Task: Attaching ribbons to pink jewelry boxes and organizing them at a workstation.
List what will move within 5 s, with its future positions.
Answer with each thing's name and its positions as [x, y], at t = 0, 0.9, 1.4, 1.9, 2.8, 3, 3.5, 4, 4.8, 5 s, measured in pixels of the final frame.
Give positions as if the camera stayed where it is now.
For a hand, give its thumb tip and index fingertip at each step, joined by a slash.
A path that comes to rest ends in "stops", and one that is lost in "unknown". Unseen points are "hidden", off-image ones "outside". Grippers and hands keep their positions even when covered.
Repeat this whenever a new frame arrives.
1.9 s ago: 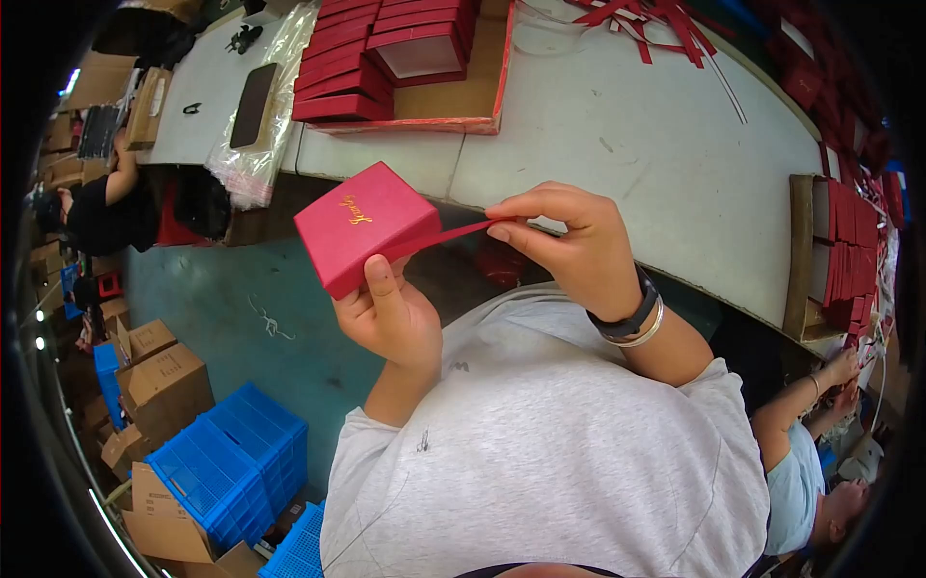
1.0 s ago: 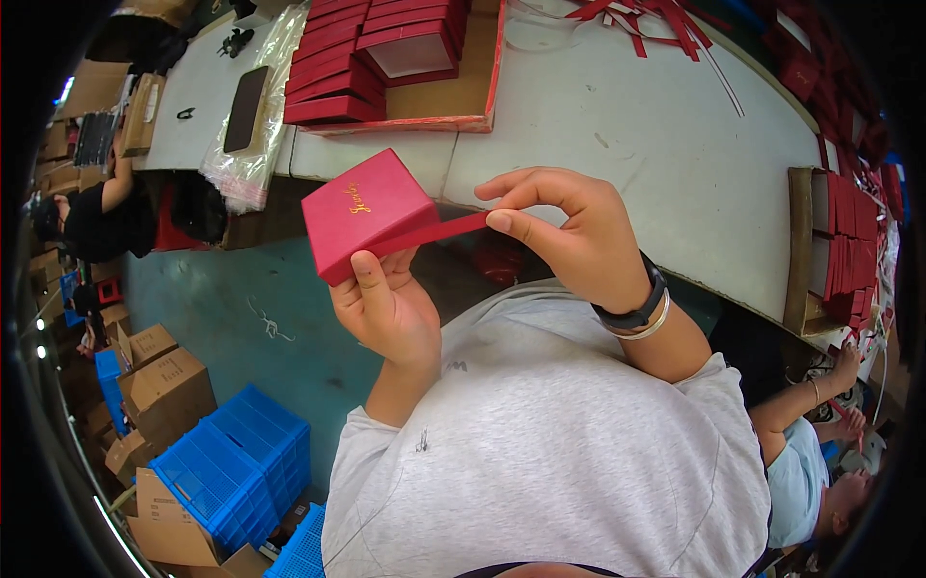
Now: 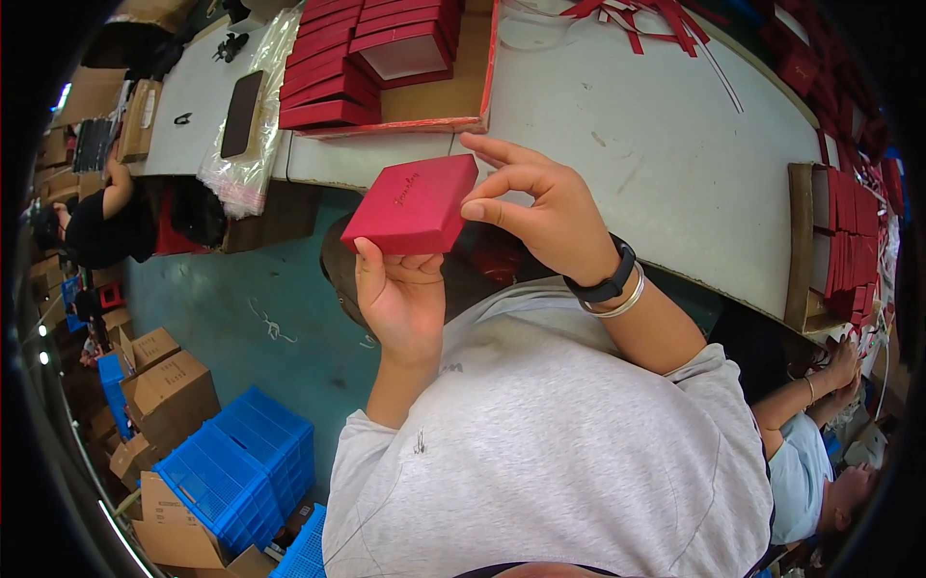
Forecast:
pink jewelry box lid: [411, 204] [430, 204] [427, 212] [420, 221] [380, 220] [387, 181] [421, 66] [407, 74] [384, 62] [396, 69]
left hand: [347, 244]/[378, 211] [364, 233]/[389, 208] [359, 229]/[396, 194] [409, 289]/[390, 202] [462, 258]/[439, 204] [455, 257]/[437, 198] [367, 204]/[345, 195] [395, 194]/[372, 184] [358, 83]/[379, 75] [363, 82]/[380, 75]
right hand: [472, 208]/[471, 204] [456, 219]/[489, 140] [468, 234]/[444, 201] [481, 220]/[442, 190] [426, 215]/[396, 201] [450, 194]/[410, 180] [459, 77]/[464, 57] [449, 75]/[465, 66] [436, 91]/[436, 72] [548, 12]/outside

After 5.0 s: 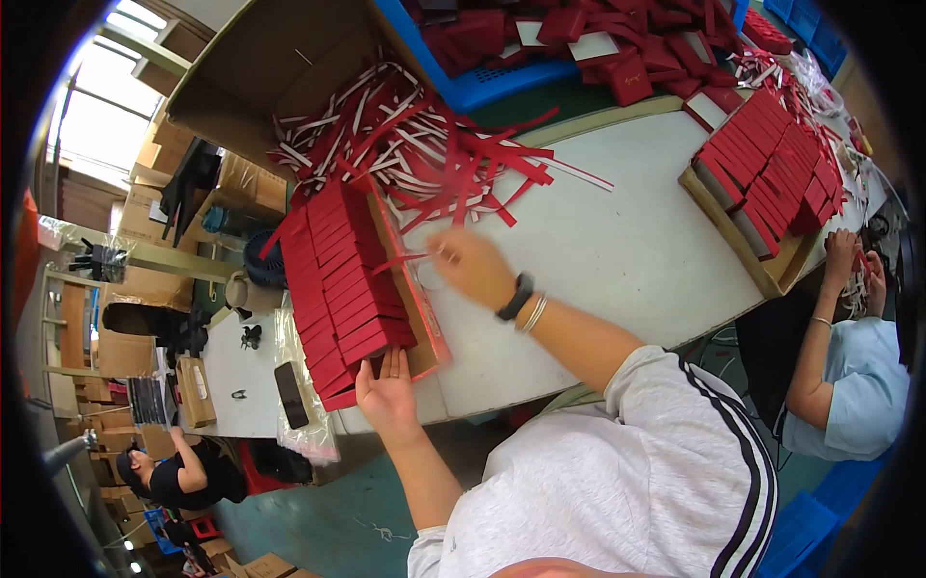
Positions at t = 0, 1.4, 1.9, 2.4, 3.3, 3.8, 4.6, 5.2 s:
pink jewelry box lid: hidden [509, 331] [458, 391] [432, 452] [439, 426] [466, 432] [440, 465] [444, 449]
red ribbon strip: hidden hidden hidden hidden [566, 298] [502, 359] [476, 465] [480, 476]
left hand: [361, 364]/[369, 347] [467, 368]/[493, 346] [429, 428]/[438, 398] [391, 470]/[400, 418] [460, 463]/[440, 430] [482, 453]/[447, 431] [414, 465]/[437, 445] [482, 483]/[467, 441]
right hand: [433, 259]/[428, 241] [517, 306]/[537, 330] [493, 319]/[482, 331] [468, 190]/[448, 177] [558, 289]/[554, 290] [511, 374]/[500, 356] [545, 444]/[540, 441] [503, 479]/[514, 486]

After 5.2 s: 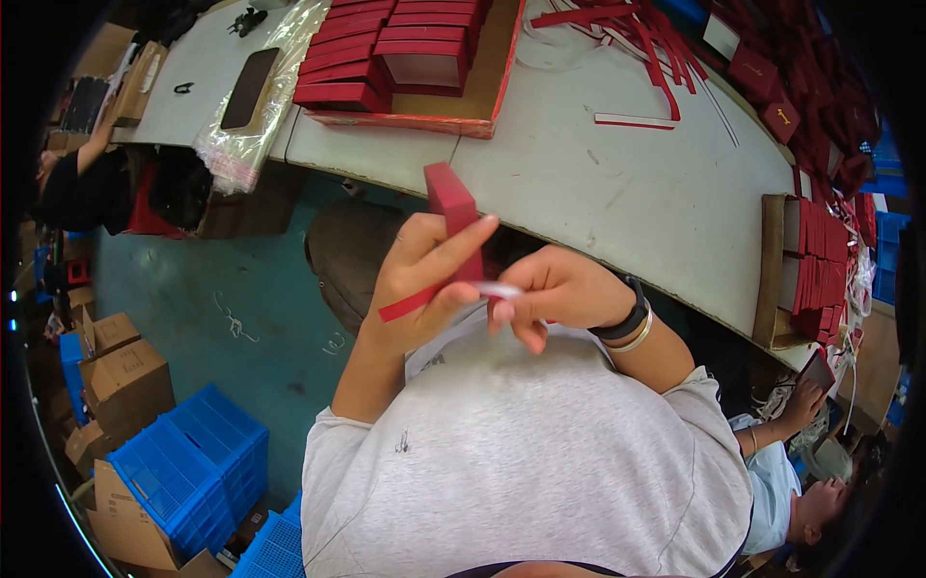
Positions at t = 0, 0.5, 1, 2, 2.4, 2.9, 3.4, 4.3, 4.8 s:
pink jewelry box lid: [454, 217] [465, 258] [469, 293] [448, 247] [447, 246] [434, 237] [263, 271] [170, 297] [134, 309]
red ribbon strip: [470, 289] [490, 266] [518, 315] [482, 269] [486, 271] [479, 252] [286, 234] [298, 282] [180, 312]
white backing strip: hidden hidden hidden hidden hidden [506, 243] [268, 240] [523, 288] hidden
left hand: [485, 297]/[486, 228] [468, 246]/[477, 239] [487, 283]/[485, 277] [472, 277]/[471, 270] [474, 278]/[475, 271] [453, 263]/[451, 256] [248, 272]/[246, 261] [146, 295]/[142, 285] [139, 330]/[128, 310]
right hand: [497, 311]/[493, 331] [515, 305]/[521, 321] [504, 309]/[503, 293] [497, 277]/[497, 262] [501, 276]/[498, 262] [530, 248]/[532, 243] [568, 303]/[562, 272] [595, 293]/[583, 305] [629, 350]/[633, 346]

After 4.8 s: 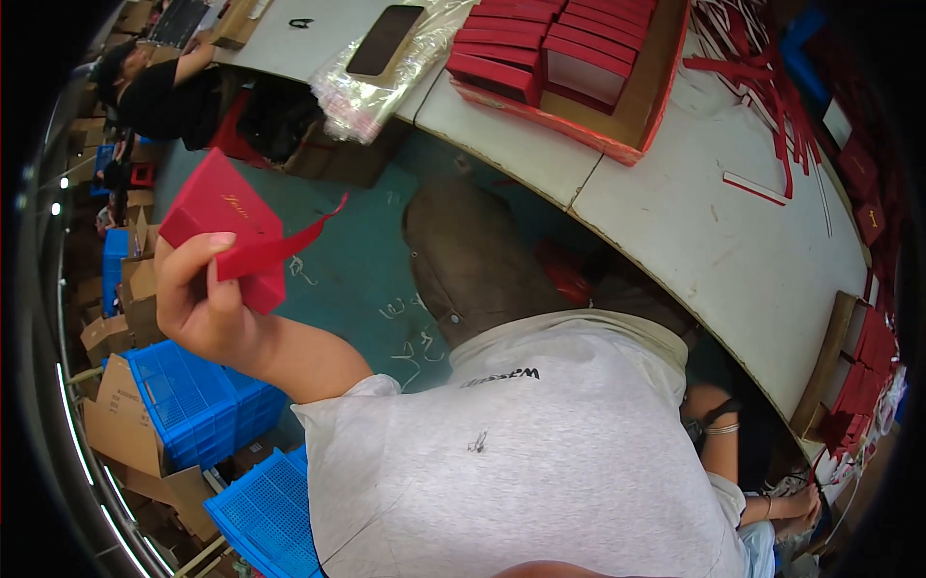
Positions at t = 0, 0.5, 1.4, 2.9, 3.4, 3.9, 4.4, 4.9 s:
pink jewelry box lid: [226, 228] [408, 242] [503, 237] [399, 194] [442, 202] [500, 222] [522, 228] [550, 224]
red ribbon strip: [287, 247] [472, 373] [544, 287] [497, 255] [528, 257] [546, 257] [569, 271] [573, 283]
left hand: [226, 254]/[217, 227] [446, 348]/[442, 324] [497, 274]/[503, 224] [404, 219]/[357, 184] [414, 245]/[369, 196] [423, 243]/[409, 180] [428, 223]/[434, 164] [451, 210]/[485, 161]
right hand: [679, 400]/[682, 397] [503, 407]/[489, 348] [556, 300]/[562, 294] [575, 292]/[590, 293] [584, 255]/[599, 255] [584, 249]/[602, 241] [587, 272]/[604, 261] [594, 305]/[608, 286]

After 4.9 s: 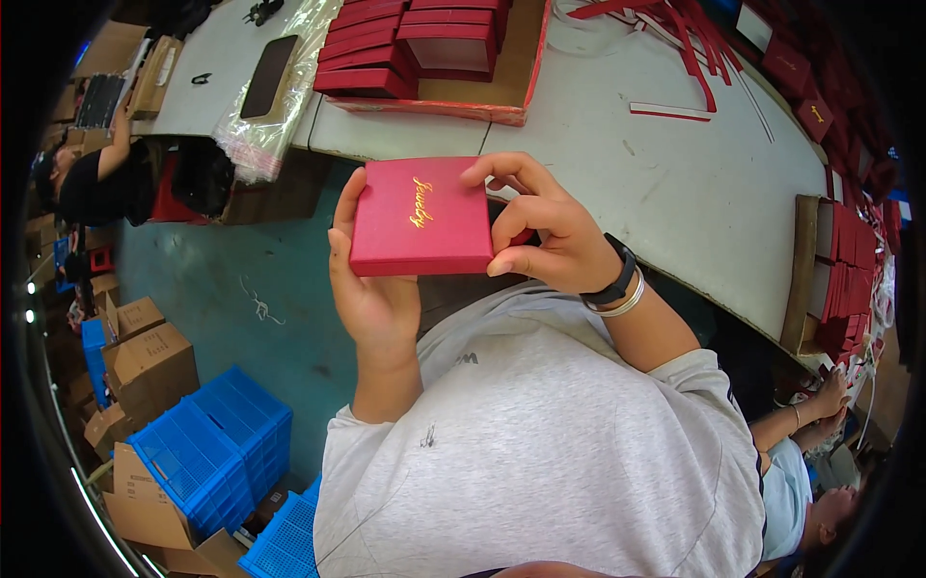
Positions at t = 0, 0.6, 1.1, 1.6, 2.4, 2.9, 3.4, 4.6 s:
pink jewelry box lid: [421, 215] [360, 236] [271, 308] [292, 264] [353, 238] [366, 230] [385, 229] [352, 265]
red ribbon strip: [463, 266] [445, 256] [404, 291] [408, 281] [437, 236] [446, 227] [463, 226] [465, 226]
left hand: [324, 233]/[354, 175] [404, 272]/[283, 209] [333, 336]/[184, 324] [264, 331]/[238, 230] [274, 287]/[326, 181] [286, 261]/[347, 175] [303, 247]/[375, 177] [280, 307]/[310, 205]
right hand: [488, 283]/[502, 258] [464, 277]/[457, 260] [474, 276]/[465, 259] [499, 238]/[511, 231] [491, 207]/[502, 198] [491, 204]/[502, 195] [492, 204]/[506, 197] [505, 175]/[502, 168]

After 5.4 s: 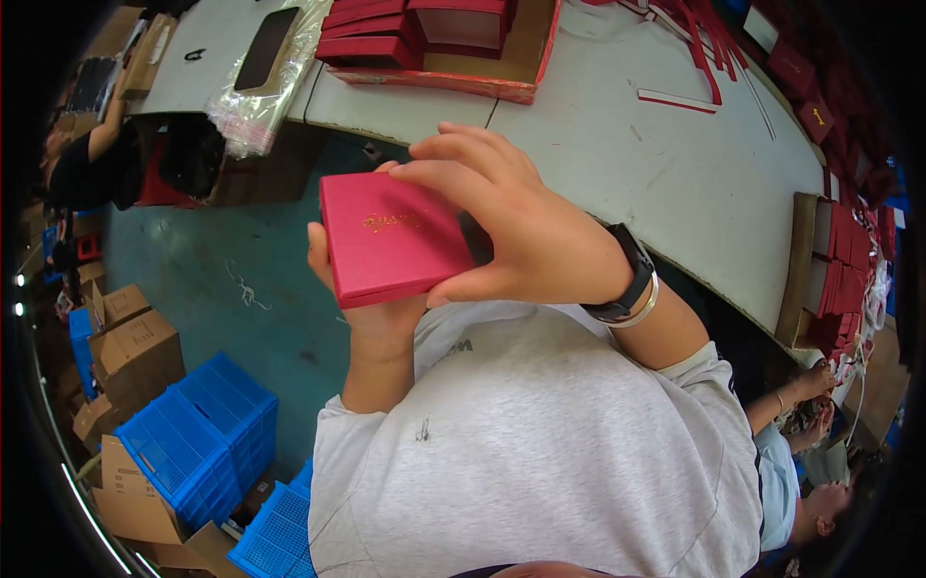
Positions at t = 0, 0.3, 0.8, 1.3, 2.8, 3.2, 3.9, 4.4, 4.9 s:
pink jewelry box lid: [395, 236] [418, 213] [418, 212] [329, 223] [408, 218] [418, 209] [417, 202] [419, 214] [438, 216]
red ribbon strip: [405, 292] [404, 265] [402, 275] [428, 304] [476, 217] [467, 224] [463, 233] [460, 248] [453, 252]
left hand: [288, 242]/[371, 167] [310, 246]/[383, 171] [420, 286]/[357, 163] [271, 279]/[279, 181] [315, 224]/[392, 161] [346, 201]/[433, 161] [381, 239]/[385, 158] unknown
right hand: [442, 292]/[407, 169] [447, 290]/[416, 162] [447, 297]/[439, 145] [514, 280]/[519, 263] [494, 189]/[499, 183] [495, 186]/[492, 192] [481, 224]/[491, 211] [472, 255]/[488, 232] [462, 258]/[490, 190]

